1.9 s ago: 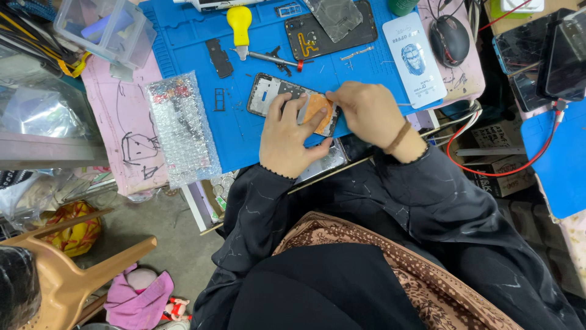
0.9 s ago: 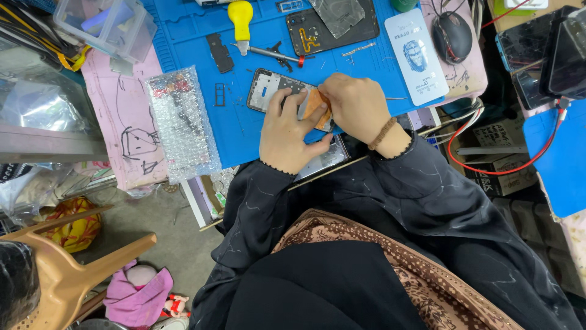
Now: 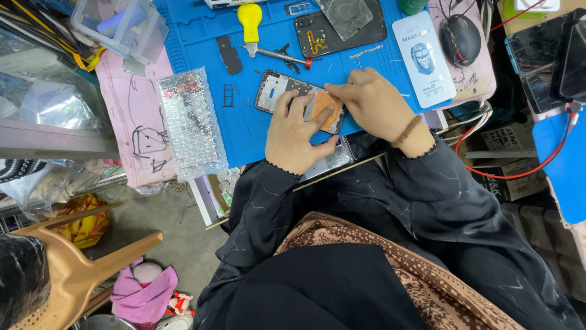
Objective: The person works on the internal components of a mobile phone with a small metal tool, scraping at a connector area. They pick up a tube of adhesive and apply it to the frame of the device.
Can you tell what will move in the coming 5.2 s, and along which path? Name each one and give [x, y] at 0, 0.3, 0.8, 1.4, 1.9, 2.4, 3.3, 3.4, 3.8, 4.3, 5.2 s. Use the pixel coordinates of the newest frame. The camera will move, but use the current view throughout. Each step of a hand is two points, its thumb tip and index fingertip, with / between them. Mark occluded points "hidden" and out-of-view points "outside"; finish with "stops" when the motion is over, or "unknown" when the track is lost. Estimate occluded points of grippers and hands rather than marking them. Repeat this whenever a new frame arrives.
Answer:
small thin metal tool: hidden hidden hidden hidden hidden hidden [333, 122] [337, 116] [353, 92] [350, 93] [343, 92]
left hand: [332, 140]/[331, 108] [332, 140]/[332, 108] [333, 140]/[332, 110] [333, 139]/[332, 108] [333, 140]/[332, 109] [334, 140]/[333, 110] [320, 125]/[321, 117] [320, 120]/[320, 110] [339, 139]/[341, 103] [332, 139]/[340, 105] [332, 141]/[338, 106]
right hand: [348, 98]/[329, 87] [347, 97]/[350, 96] [330, 94]/[334, 92] [341, 98]/[334, 92] [338, 94]/[335, 90] [336, 94]/[330, 90] [348, 132]/[337, 119] [357, 126]/[348, 110] [374, 106]/[361, 93] [370, 105]/[356, 95] [357, 103]/[347, 93]

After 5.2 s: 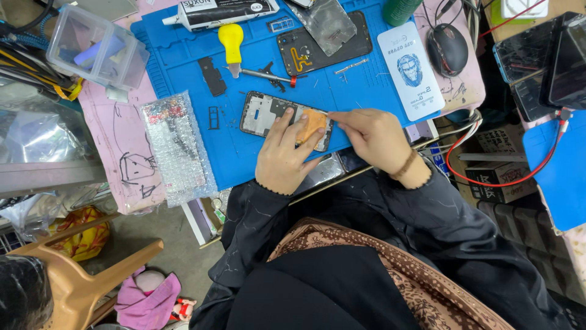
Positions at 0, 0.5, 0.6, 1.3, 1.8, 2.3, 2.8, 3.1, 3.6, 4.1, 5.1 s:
small thin metal tool: [326, 115] [332, 113] [329, 112] [314, 109] [300, 106] [309, 110] [301, 108] [296, 107] hidden hidden hidden
right hand: [341, 126]/[331, 116] [351, 128]/[336, 115] [344, 128]/[329, 113] [334, 119]/[320, 108] [315, 112]/[305, 104] [325, 117]/[315, 110] [319, 116]/[307, 108] [312, 115]/[302, 107] [314, 117]/[305, 111] [308, 114]/[302, 108] [307, 116]/[296, 104]

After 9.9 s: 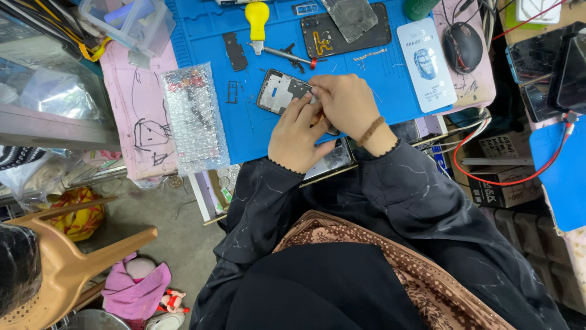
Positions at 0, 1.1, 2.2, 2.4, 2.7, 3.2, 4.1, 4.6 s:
right hand: [316, 90]/[312, 83] [320, 91]/[311, 83] [319, 93]/[310, 86] [320, 92]/[312, 87] [314, 89]/[313, 83] [307, 85]/[312, 82] [316, 98]/[302, 79] [319, 79]/[306, 65]

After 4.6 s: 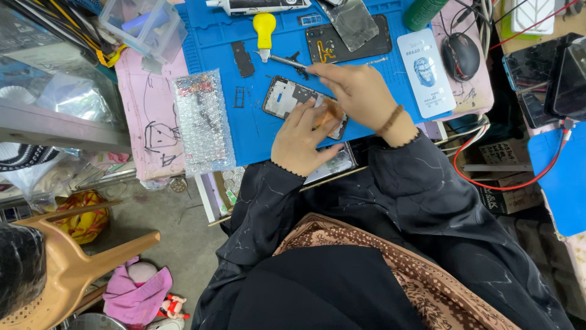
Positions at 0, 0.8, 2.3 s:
left hand: [339, 149]/[338, 120] [299, 126]/[306, 111] [299, 111]/[299, 100]
right hand: [323, 82]/[311, 69] [334, 131]/[321, 119] [322, 97]/[314, 91]

